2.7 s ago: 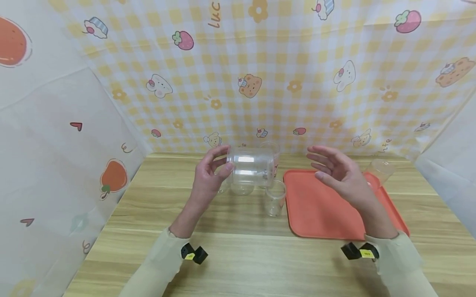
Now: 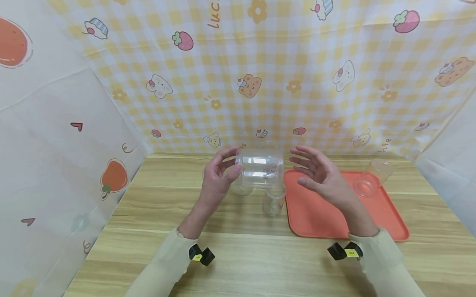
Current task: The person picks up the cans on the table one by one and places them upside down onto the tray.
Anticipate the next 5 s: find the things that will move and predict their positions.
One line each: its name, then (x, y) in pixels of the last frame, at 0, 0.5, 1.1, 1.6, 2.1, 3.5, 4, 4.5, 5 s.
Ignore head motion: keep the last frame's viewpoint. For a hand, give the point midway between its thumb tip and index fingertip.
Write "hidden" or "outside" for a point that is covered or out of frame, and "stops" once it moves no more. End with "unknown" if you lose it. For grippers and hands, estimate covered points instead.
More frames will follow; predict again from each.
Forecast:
wide clear plastic can: (260, 167) (264, 168) (267, 168) (270, 169) (270, 170) (289, 170) (305, 169) (319, 167) (324, 167)
left hand: (237, 157) (240, 157) (244, 158) (247, 158) (248, 161) (260, 175) (270, 184) (284, 191) (283, 192)
right hand: (295, 165) (292, 164) (288, 165) (284, 168) (284, 169) (303, 167) (319, 166) (334, 165) (340, 167)

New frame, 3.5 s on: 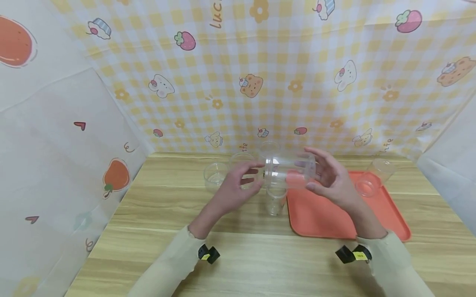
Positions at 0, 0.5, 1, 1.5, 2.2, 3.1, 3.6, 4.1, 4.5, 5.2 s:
wide clear plastic can: (290, 170) (306, 169) (320, 166) (325, 166) (326, 170) (331, 185) (336, 193) (345, 199) (356, 204) (373, 210)
left hand: (262, 174) (272, 184) (285, 191) stops
right hand: (304, 167) (320, 166) (336, 165) (342, 166) (344, 168) (344, 180) (345, 186) (353, 189) (360, 193) (371, 200)

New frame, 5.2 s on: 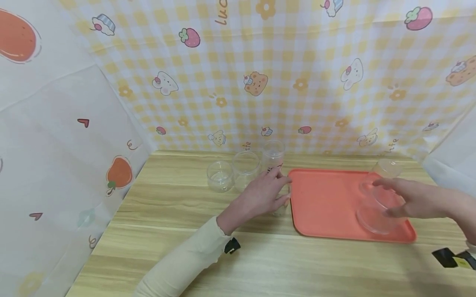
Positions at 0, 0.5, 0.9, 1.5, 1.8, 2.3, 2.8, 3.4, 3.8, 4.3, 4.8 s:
slim clear plastic can: (280, 200) (280, 200) (280, 200) (280, 199) (280, 197) (275, 190) (263, 177) (257, 170) (259, 167) (262, 167) (265, 168)
left hand: (289, 190) (290, 190) (289, 192) (287, 194) (288, 191) (281, 180) (263, 168) (247, 162) (242, 157) stops
right hand: (377, 201) (381, 205) (383, 207) (382, 206) (384, 201) (386, 196) (381, 187) (382, 178) (384, 177) (377, 176) (371, 175)

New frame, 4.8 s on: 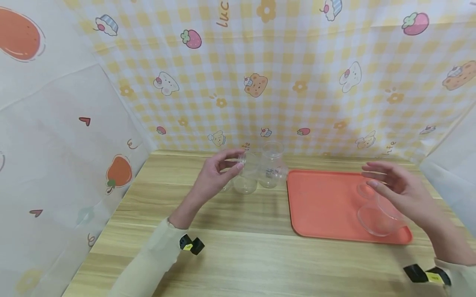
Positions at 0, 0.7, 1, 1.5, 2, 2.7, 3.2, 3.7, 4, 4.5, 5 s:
slim clear plastic can: (264, 168) (264, 168) (266, 170) (269, 172) (270, 173) (272, 174) (274, 176) (276, 177) (276, 178) stops
left hand: (241, 160) (241, 162) (244, 162) (245, 163) (247, 164) (249, 167) (251, 168) (252, 169) (253, 169) stops
right hand: (368, 177) (360, 178) (356, 179) (350, 178) (346, 178) (342, 179) (338, 179) (335, 179) (334, 178) (332, 178) (329, 178)

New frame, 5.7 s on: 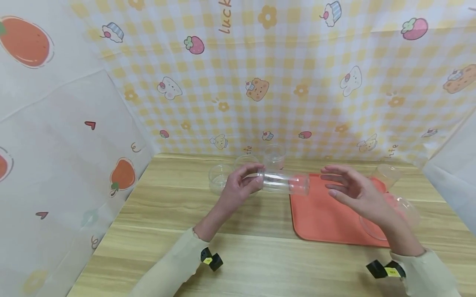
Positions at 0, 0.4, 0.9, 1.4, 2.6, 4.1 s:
slim clear plastic can: (283, 182) (285, 182) (286, 183) (286, 184) (293, 183) (297, 184)
left hand: (260, 174) (261, 174) (262, 175) (263, 175) (269, 177) (272, 181)
right hand: (327, 182) (326, 182) (325, 183) (326, 184) (316, 186) (315, 188)

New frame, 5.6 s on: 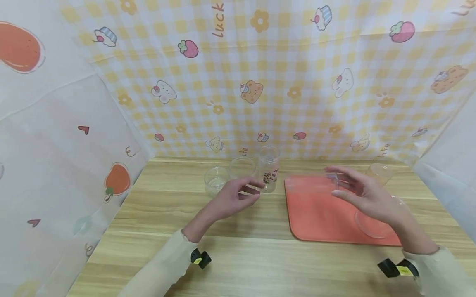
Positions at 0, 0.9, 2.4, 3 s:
slim clear plastic can: (311, 184) (323, 182) (337, 182) (340, 183)
left hand: (260, 194) (255, 194) (239, 189) (231, 188)
right hand: (329, 182) (338, 180) (345, 176) (349, 178)

